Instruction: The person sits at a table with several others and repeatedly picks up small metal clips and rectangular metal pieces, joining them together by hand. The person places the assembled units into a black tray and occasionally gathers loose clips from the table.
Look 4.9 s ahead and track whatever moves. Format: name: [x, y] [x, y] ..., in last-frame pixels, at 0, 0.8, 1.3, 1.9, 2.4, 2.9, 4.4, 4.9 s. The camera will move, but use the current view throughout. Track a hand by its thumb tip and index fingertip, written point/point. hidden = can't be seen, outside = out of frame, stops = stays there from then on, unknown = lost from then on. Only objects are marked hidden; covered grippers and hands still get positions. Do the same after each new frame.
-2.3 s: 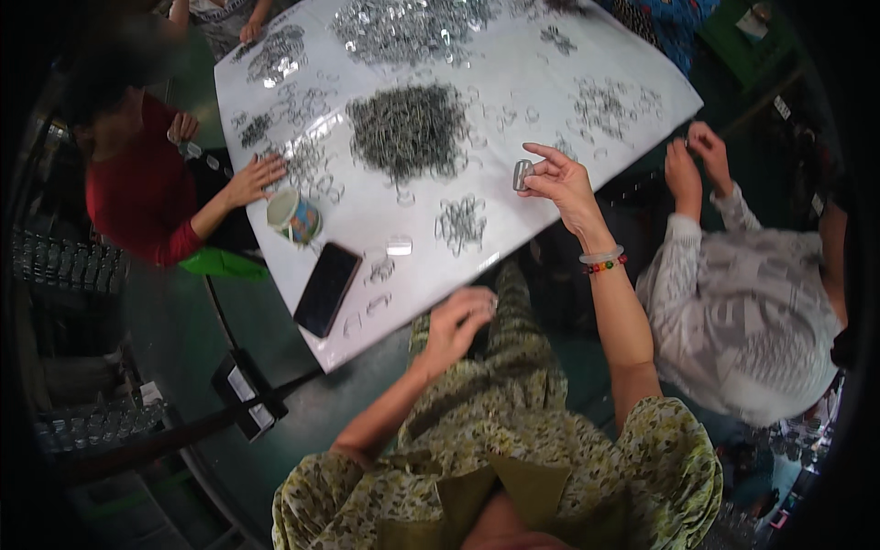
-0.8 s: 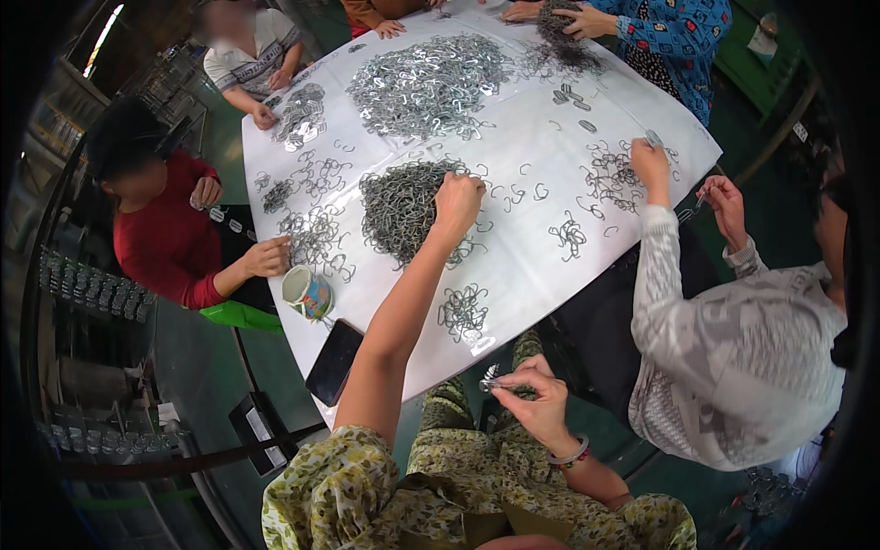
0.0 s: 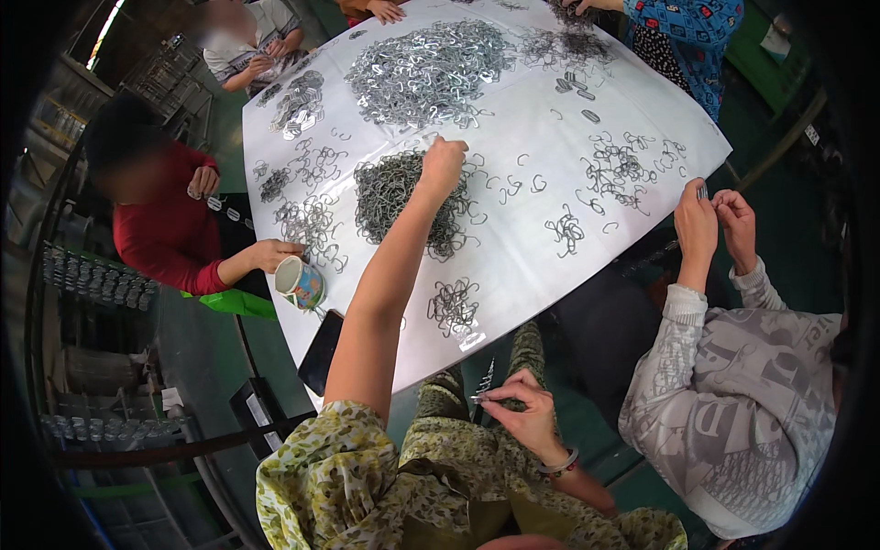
chain of linked metal buckles: [483, 386] [476, 389] [469, 388] [481, 389] [469, 408] [510, 544] hidden hidden
silver metal hook: hidden hidden [440, 130] [486, 300] [496, 365] [519, 527] hidden hidden
left hand: [457, 157]/[462, 154] [430, 150]/[435, 150] [439, 148]/[441, 143] [478, 316]/[479, 305] [483, 377]/[480, 367] [554, 533]/[576, 521] [493, 328]/[502, 324] [494, 331]/[501, 328]
right hand: [485, 402]/[487, 392] [478, 410]/[480, 400] [481, 408]/[481, 396] [497, 387]/[504, 365] [489, 384]/[500, 353] [542, 529]/[566, 534] unknown

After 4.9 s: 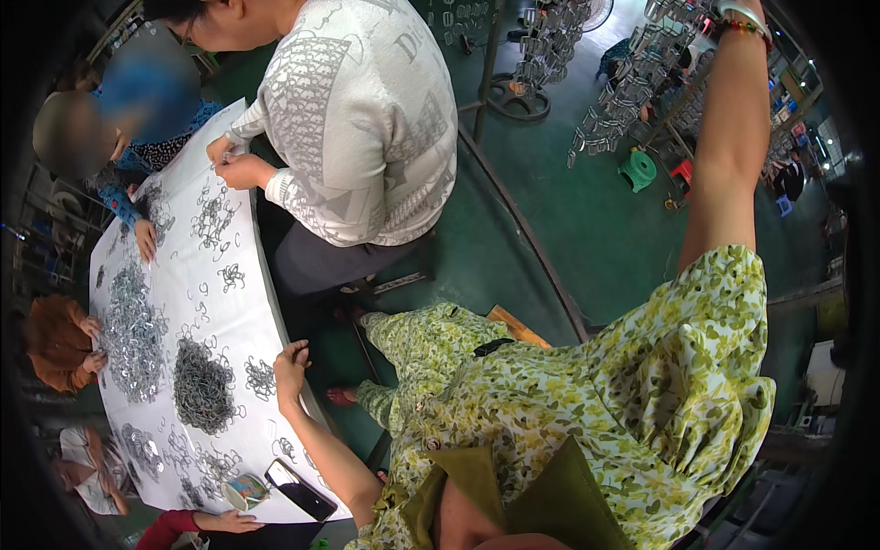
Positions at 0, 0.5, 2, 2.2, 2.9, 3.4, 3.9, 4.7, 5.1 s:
left hand: [304, 349]/[305, 342] [364, 378]/[362, 369] [347, 527]/[347, 535] [348, 520]/[349, 527] [356, 521]/[357, 521] [370, 519]/[373, 516] [366, 512]/[369, 512] [462, 530]/[471, 525] [250, 546]/[247, 548]

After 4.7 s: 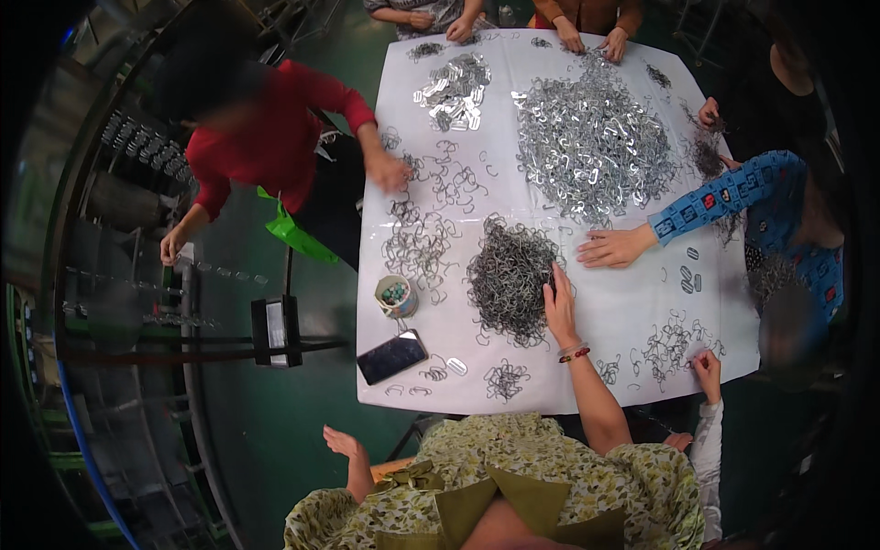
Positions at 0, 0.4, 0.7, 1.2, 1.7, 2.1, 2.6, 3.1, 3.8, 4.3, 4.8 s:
handful of flat metal buckles: [467, 117] [467, 117] [467, 117] [467, 117] [467, 117] [467, 104] [473, 116] [490, 113] [634, 347] [643, 317] [636, 316]
left hand: [323, 427]/[324, 425] [340, 348]/[336, 330] [460, 211]/[459, 187] [495, 162]/[467, 120] [468, 128]/[442, 89] [462, 122]/[462, 95] [471, 124]/[476, 115] [489, 125]/[504, 116] [621, 354]/[631, 352] [618, 319]/[638, 312] [508, 330]/[533, 304]
right hand: [548, 285]/[553, 264] [553, 286]/[546, 269] [536, 241]/[524, 220] [506, 157]/[517, 151] [481, 135]/[504, 104] [470, 123]/[483, 105] [477, 106]/[467, 111] [495, 100]/[477, 104] [645, 334]/[636, 330] [645, 324]/[647, 320] [561, 335]/[569, 327]

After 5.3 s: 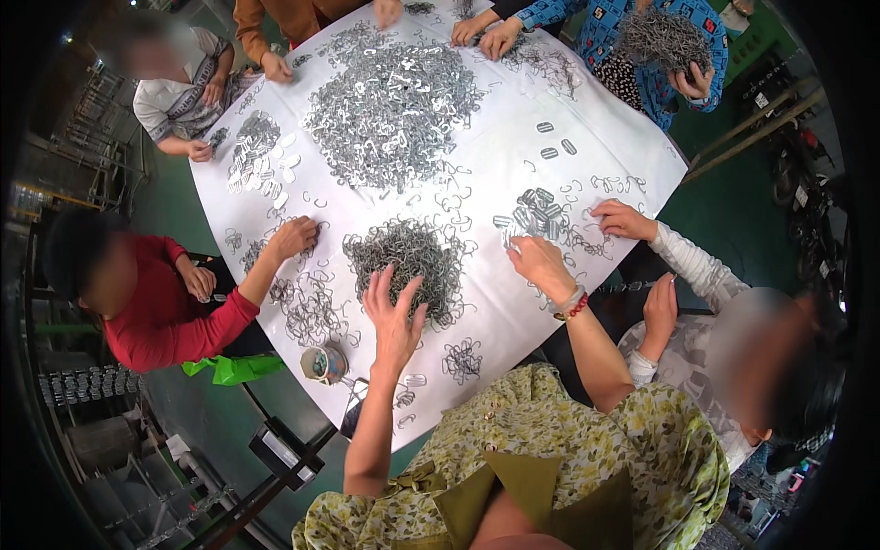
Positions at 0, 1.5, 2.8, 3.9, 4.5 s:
left hand: [419, 308]/[416, 282] [395, 369]/[401, 355] [343, 410]/[339, 408] [352, 420]/[346, 422] [362, 417]/[356, 419]
right hand: [509, 256]/[509, 245] [502, 173]/[495, 164] [365, 392]/[361, 392] [362, 406]/[366, 405] [370, 403]/[370, 403]

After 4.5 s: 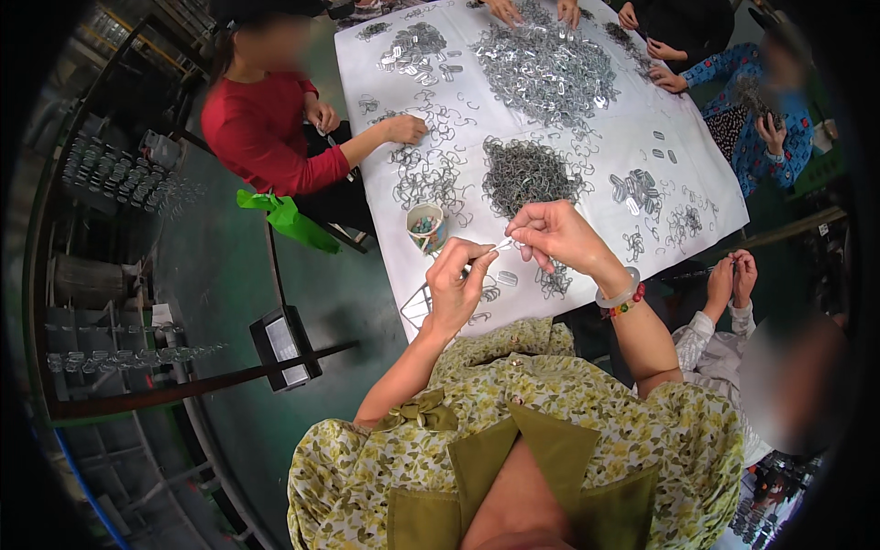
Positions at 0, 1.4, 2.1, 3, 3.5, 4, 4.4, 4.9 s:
small metal clip: [502, 245] [512, 288] [548, 267] hidden hidden hidden hidden hidden
left hand: [491, 253]/[484, 252] [504, 293]/[501, 288] [556, 270]/[561, 251] [447, 354]/[442, 340] [402, 331]/[401, 321] [457, 269]/[464, 258] [570, 7]/[544, 8] outside
right hand: [515, 233]/[510, 237] [516, 279]/[511, 282] [553, 250]/[539, 247] [553, 176]/[549, 172] [569, 173]/[573, 168] [547, 189]/[553, 176] [544, 194]/[549, 179] [543, 197]/[546, 182]

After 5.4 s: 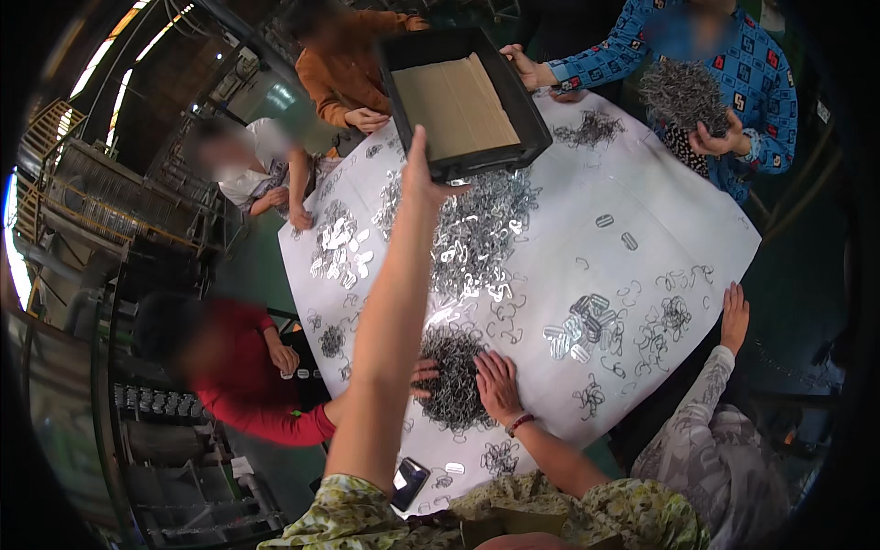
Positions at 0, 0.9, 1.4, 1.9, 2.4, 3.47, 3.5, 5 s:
tangled bunch of dark wire clips: [452, 378] [452, 378] [452, 378] [454, 375] [462, 377] [398, 384] [386, 386] [368, 522]
black tray with cardboard liner: [458, 103] [322, 428] [314, 506] [317, 512] [365, 504] [381, 510] [377, 512] [371, 513]
left hand: [419, 130]/[430, 140] [338, 525]/[329, 525] outside outside outside outside outside outside
right hand: [478, 377]/[478, 359] [468, 367]/[476, 339] [451, 411]/[426, 368] [450, 388]/[432, 364] [465, 368]/[462, 347] [410, 366]/[401, 342] [400, 368]/[388, 340] [391, 470]/[355, 419]

